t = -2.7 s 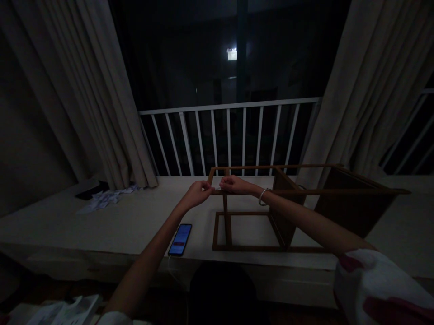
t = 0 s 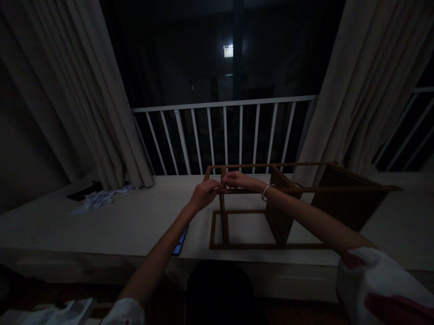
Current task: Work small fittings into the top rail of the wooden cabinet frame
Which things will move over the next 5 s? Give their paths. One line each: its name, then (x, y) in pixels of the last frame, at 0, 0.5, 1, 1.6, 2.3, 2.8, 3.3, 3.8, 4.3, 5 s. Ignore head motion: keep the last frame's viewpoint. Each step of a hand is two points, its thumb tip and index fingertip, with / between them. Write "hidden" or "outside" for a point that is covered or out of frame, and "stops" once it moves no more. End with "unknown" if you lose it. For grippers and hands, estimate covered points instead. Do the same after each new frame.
small metal hex key: (224, 186) (227, 185) hidden hidden hidden hidden (221, 187) (214, 186) stops
left hand: (222, 191)/(223, 189) (222, 189)/(223, 188) (224, 187)/(221, 188) (223, 188)/(222, 189) (221, 190)/(221, 190) (222, 190)/(221, 190) (221, 189)/(219, 189) (221, 190)/(219, 190) (219, 191)/(218, 191) (210, 187)/(210, 189)

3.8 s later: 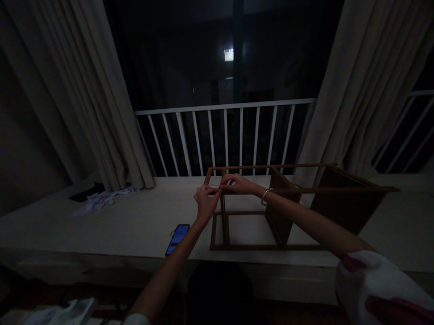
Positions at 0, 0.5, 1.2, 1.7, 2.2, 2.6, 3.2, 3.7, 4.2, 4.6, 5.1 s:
small metal hex key: (214, 187) (214, 187) (215, 188) (215, 188) (215, 188) (220, 188) (227, 188) (228, 189) (225, 186) stops
left hand: (221, 191)/(220, 191) (219, 192)/(218, 192) (210, 188)/(211, 190) (211, 189)/(211, 191) (210, 195)/(215, 187) (218, 191)/(223, 189) (224, 189)/(224, 188) (223, 189)/(224, 188) (222, 189)/(221, 190) stops
right hand: (223, 189)/(221, 188) (223, 189)/(220, 189) (224, 190)/(221, 189) (223, 192)/(221, 190) (224, 191)/(221, 190) (224, 191)/(220, 191) (225, 191)/(222, 191) (224, 190)/(222, 191) (226, 184)/(222, 185) (228, 186)/(227, 185) (226, 183)/(226, 181)

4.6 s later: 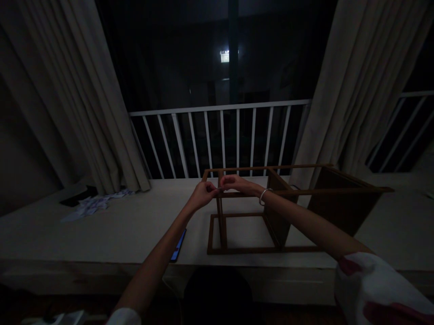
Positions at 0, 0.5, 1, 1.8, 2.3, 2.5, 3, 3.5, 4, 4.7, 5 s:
small metal hex key: (221, 189) (220, 190) (219, 190) hidden hidden hidden (212, 186) (211, 187) (211, 187) (212, 190) (212, 191)
left hand: (220, 192)/(216, 193) (219, 193)/(216, 194) (221, 193)/(218, 194) (221, 192)/(218, 192) (219, 193)/(218, 192) (218, 193)/(218, 192) (216, 191)/(217, 192) (216, 206)/(220, 194) (213, 206)/(219, 194) (215, 190)/(217, 190) (215, 190)/(217, 191)

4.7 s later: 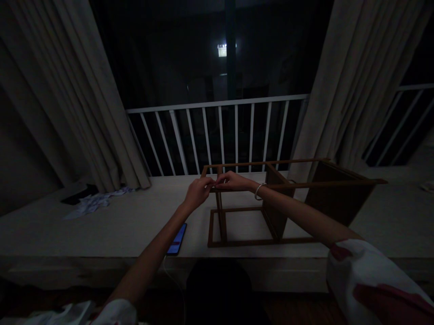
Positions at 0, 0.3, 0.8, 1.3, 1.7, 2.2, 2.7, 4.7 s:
left hand: (213, 185)/(216, 185) (214, 185)/(216, 186) (214, 183)/(215, 185) (213, 184)/(215, 185) (214, 183)/(214, 184) (215, 184)/(213, 186) (207, 179)/(209, 181) unknown

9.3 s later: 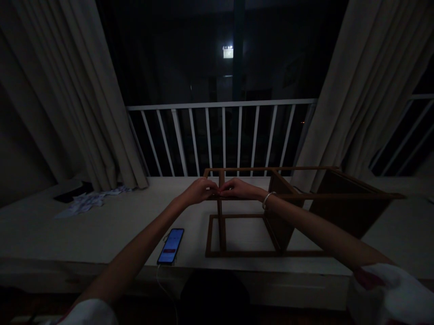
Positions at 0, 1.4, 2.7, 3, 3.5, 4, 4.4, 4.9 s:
left hand: (217, 192)/(220, 194) (212, 193)/(219, 190) (208, 190)/(218, 186) (212, 194)/(219, 192) (219, 196)/(220, 194) (219, 192)/(219, 194) stops
right hand: (223, 196)/(219, 196) (223, 193)/(221, 196) (222, 196)/(218, 195) (222, 196)/(218, 195) (222, 197)/(218, 197) (224, 193)/(220, 194) (227, 189)/(224, 190) (226, 182)/(226, 183)

